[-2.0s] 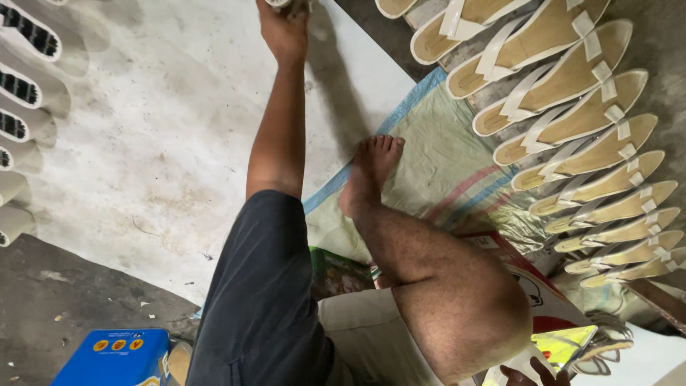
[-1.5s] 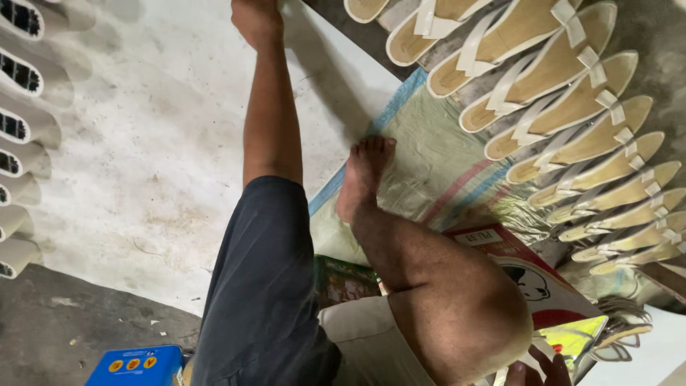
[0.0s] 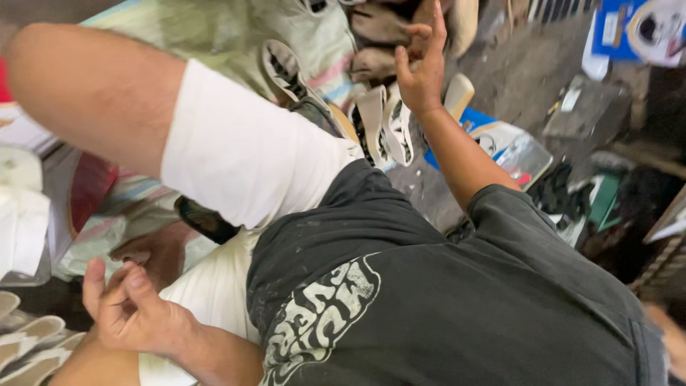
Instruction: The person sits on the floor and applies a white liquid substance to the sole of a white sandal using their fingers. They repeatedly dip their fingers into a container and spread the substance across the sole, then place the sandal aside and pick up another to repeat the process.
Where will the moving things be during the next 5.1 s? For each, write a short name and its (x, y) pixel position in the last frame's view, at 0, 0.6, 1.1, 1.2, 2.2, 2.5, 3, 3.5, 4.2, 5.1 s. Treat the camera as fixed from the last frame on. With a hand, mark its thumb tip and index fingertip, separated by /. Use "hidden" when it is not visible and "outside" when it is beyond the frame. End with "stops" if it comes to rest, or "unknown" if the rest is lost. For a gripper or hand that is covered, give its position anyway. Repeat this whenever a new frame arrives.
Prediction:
white wedge sandal: (399, 127) (385, 71) (349, 88) (232, 168) (68, 314) (56, 325) (14, 354) (4, 365) (19, 363) (59, 305)
left hand: (132, 273)/(130, 269) (128, 229)/(88, 222) (326, 191)/(235, 92) (284, 226)/(144, 113) (8, 356)/(37, 280) outside/(30, 282) outside outside outside (11, 340)/(30, 275)
right hand: (399, 49)/(438, 7) (366, 83)/(396, 17) (358, 114)/outside (241, 168)/outside outside outside outside outside outside outside

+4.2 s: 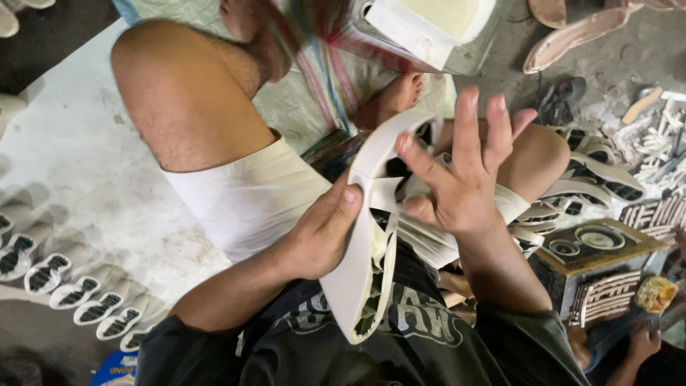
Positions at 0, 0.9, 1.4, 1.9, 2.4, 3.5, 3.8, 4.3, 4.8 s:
white wedge sandal: (373, 223) (349, 178) (367, 203) (374, 211) (378, 202) (356, 152) (346, 142) (363, 148) (353, 150)
left hand: (352, 189)/(377, 157) (316, 145)/(364, 149) (336, 168)/(368, 137) (347, 180)/(373, 149) (351, 183)/(373, 145) (331, 150)/(355, 128) (323, 152)/(331, 117) (346, 171)/(342, 119) (337, 162)/(330, 113)
right hand: (405, 214)/(395, 136) (472, 44)/(465, 54) (405, 228)/(365, 170) (399, 240)/(367, 176) (426, 262)/(374, 196) (485, 33)/(476, 33) (490, 71)/(475, 73) (426, 248)/(371, 191) (414, 301)/(366, 236)

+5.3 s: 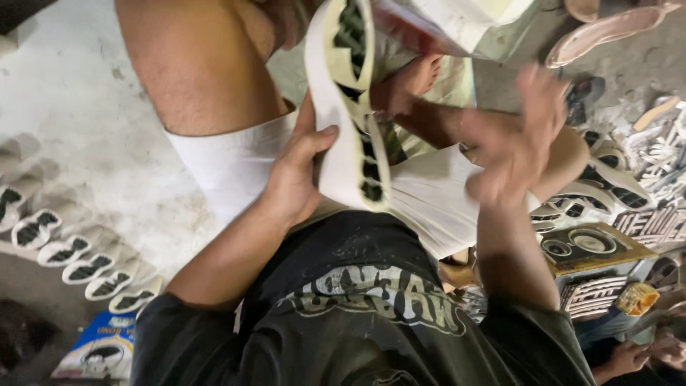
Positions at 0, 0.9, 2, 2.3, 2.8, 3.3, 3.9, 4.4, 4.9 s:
white wedge sandal: (348, 105) (370, 98) (383, 114) (379, 108) (344, 120) (349, 126) (368, 156) (370, 167) (364, 148)
left hand: (331, 124)/(327, 85) (335, 124)/(340, 81) (345, 129)/(365, 96) (338, 128)/(355, 97) (328, 185)/(314, 91) (282, 100)/(327, 43) (319, 147)/(346, 78) (316, 122)/(365, 84) (301, 80)/(369, 70)
right hand: (497, 163)/(456, 115) (416, 238)/(370, 165) (404, 272)/(362, 194) (431, 221)/(422, 170) outside (517, 199)/(461, 81) (416, 205)/(402, 93) (404, 204)/(372, 114) (442, 183)/(394, 113)

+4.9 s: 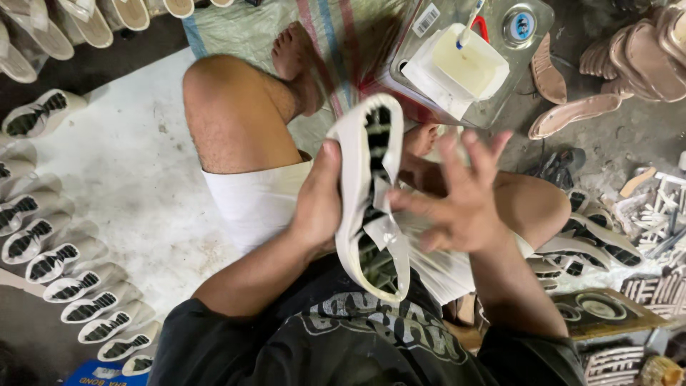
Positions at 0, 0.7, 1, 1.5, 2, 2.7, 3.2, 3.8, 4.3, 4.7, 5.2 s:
white wedge sandal: (371, 196) (363, 191) (379, 205) (386, 194) (377, 203) (359, 159) (383, 161) (399, 164) (396, 164) (399, 168) (406, 171)
left hand: (326, 144)/(375, 140) (339, 164)/(373, 167) (358, 180)/(373, 148) (359, 178)/(365, 141) (353, 185)/(359, 145) (323, 156)/(366, 157) (342, 165)/(362, 138) (351, 171)/(375, 143) (352, 168)/(376, 142) (353, 167)/(382, 148) (351, 164)/(387, 182)
right hand: (432, 223)/(394, 170) (477, 138)/(462, 125) (426, 203)/(403, 153) (399, 250)/(379, 198) (410, 218)/(396, 153) (467, 85)/(463, 81) (426, 230)/(385, 182) (396, 280)/(362, 211) (414, 319)/(371, 253) (414, 322)/(364, 257) (504, 266)/(493, 219)

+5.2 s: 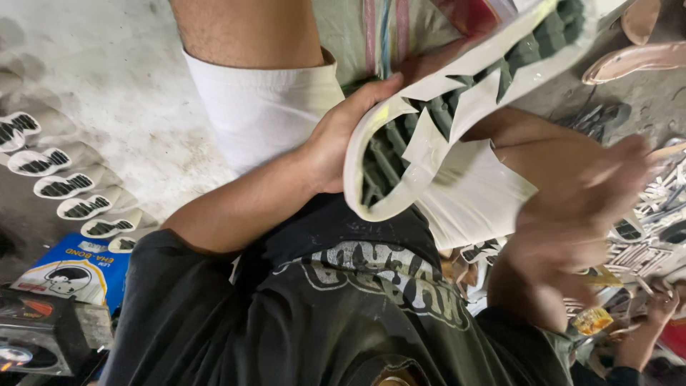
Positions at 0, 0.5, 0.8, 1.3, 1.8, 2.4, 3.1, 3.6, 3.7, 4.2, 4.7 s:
white wedge sandal: (461, 105) (464, 137) (458, 123) (470, 69) (436, 51) (430, 50) (427, 57) (577, 69) (607, 67) (565, 78) (423, 79)
left hand: (390, 82)/(428, 114) (402, 94)/(442, 145) (401, 86)/(453, 132) (379, 96)/(437, 77) (414, 84)/(420, 61) (455, 113)/(446, 69) (456, 148)/(448, 82) (407, 98)/(412, 42) (402, 101)/(410, 54) (400, 123)/(425, 49) (359, 25)/(446, 25)
right hand: (564, 255)/(581, 200) (546, 169)/outside (552, 151)/(664, 73) (545, 147)/(656, 100) (467, 165)/(605, 127) (453, 161)/(595, 142) (455, 165)/(595, 144) (595, 182)/outside (613, 190)/outside (583, 178)/outside (536, 177)/(608, 114)

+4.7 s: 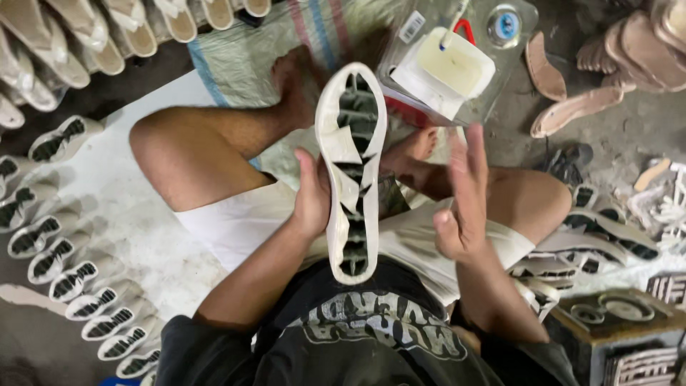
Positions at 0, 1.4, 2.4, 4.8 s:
white wedge sandal: (350, 172) (241, 156) (93, 243) hidden
left hand: (294, 153)/(358, 136) (357, 249)/(278, 172) (81, 229)/(73, 254) (262, 202)/(266, 184)
right hand: (433, 215)/(449, 165) (352, 237)/(421, 214) (375, 183)/(386, 156) (415, 320)/(441, 341)

